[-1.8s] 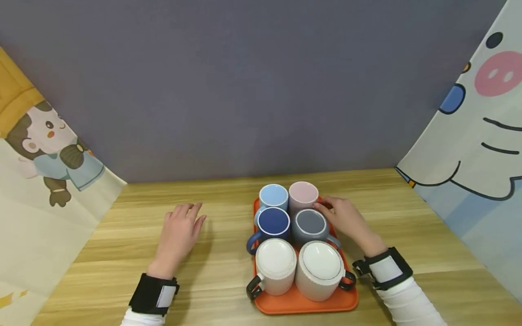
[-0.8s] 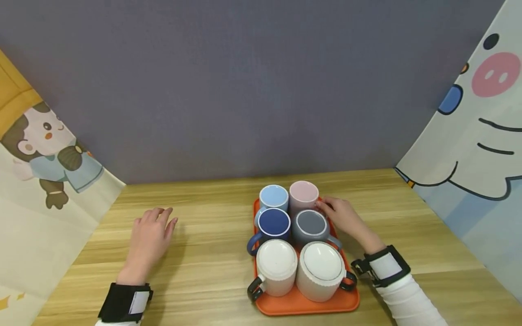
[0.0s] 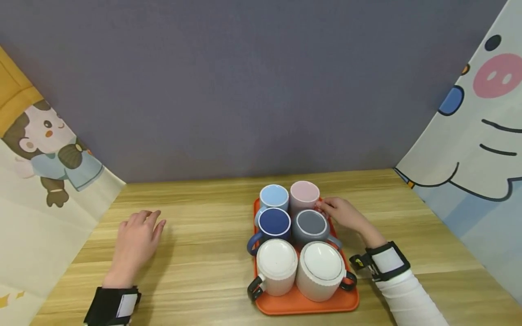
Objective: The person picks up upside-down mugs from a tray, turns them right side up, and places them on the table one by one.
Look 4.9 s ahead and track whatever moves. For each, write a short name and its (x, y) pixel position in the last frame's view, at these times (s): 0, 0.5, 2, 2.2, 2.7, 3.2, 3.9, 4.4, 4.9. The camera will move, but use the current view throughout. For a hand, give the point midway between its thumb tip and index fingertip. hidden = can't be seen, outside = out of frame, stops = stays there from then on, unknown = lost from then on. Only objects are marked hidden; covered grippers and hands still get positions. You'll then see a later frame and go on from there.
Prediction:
pink mug: (304, 195) (308, 194) (316, 171) (314, 170) (311, 164) (305, 157) (302, 150) (292, 151) (286, 149)
left hand: (161, 220) (169, 214) (224, 187) (233, 184) (254, 177) (269, 174) (283, 171) (299, 183) (288, 173)
right hand: (323, 210) (325, 203) (345, 177) (342, 175) (339, 169) (332, 160) (331, 154) (323, 159) (309, 162)

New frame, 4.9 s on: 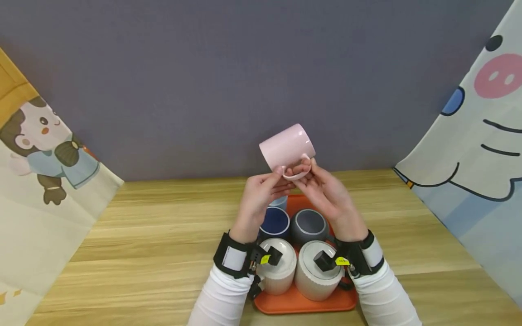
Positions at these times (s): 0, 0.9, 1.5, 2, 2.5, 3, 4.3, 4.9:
pink mug: (287, 148) (280, 147) (276, 146) (278, 146) (254, 145) (235, 152) (203, 170) (190, 175)
left hand: (289, 172) (277, 168) (278, 166) (279, 166) (256, 166) (236, 169) (201, 179) (188, 184)
right hand: (310, 161) (299, 169) (292, 172) (292, 175) (311, 174) (329, 172) (344, 196) (352, 200)

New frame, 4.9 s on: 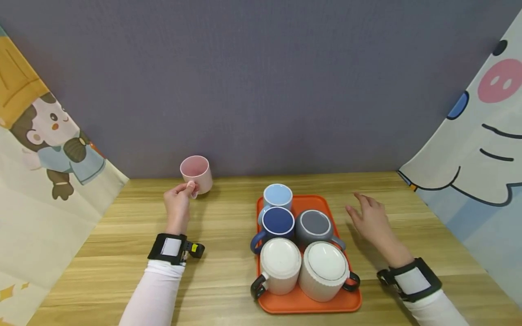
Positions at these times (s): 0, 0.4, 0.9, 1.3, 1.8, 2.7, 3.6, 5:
left hand: (194, 182) (189, 186) (190, 188) (193, 188) (194, 188) (229, 181) (263, 201) (267, 211)
right hand: (356, 202) (362, 204) (366, 205) (368, 206) (369, 206) (349, 196) (331, 192) (328, 193)

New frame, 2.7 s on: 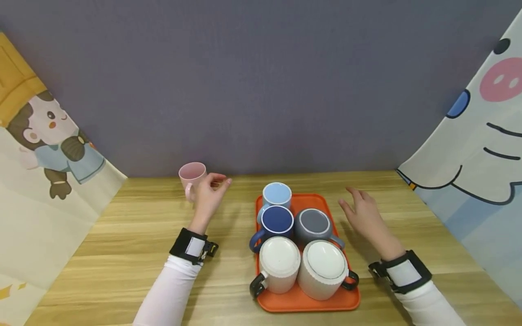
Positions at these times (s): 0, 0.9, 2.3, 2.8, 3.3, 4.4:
light blue mug: (277, 195) (277, 195) (276, 195) (275, 194) (266, 184) (265, 157)
left hand: (228, 180) (262, 200) (266, 210) (265, 205) (257, 189) (252, 168)
right hand: (349, 195) (331, 191) (327, 192) (331, 188) (326, 181) (323, 179)

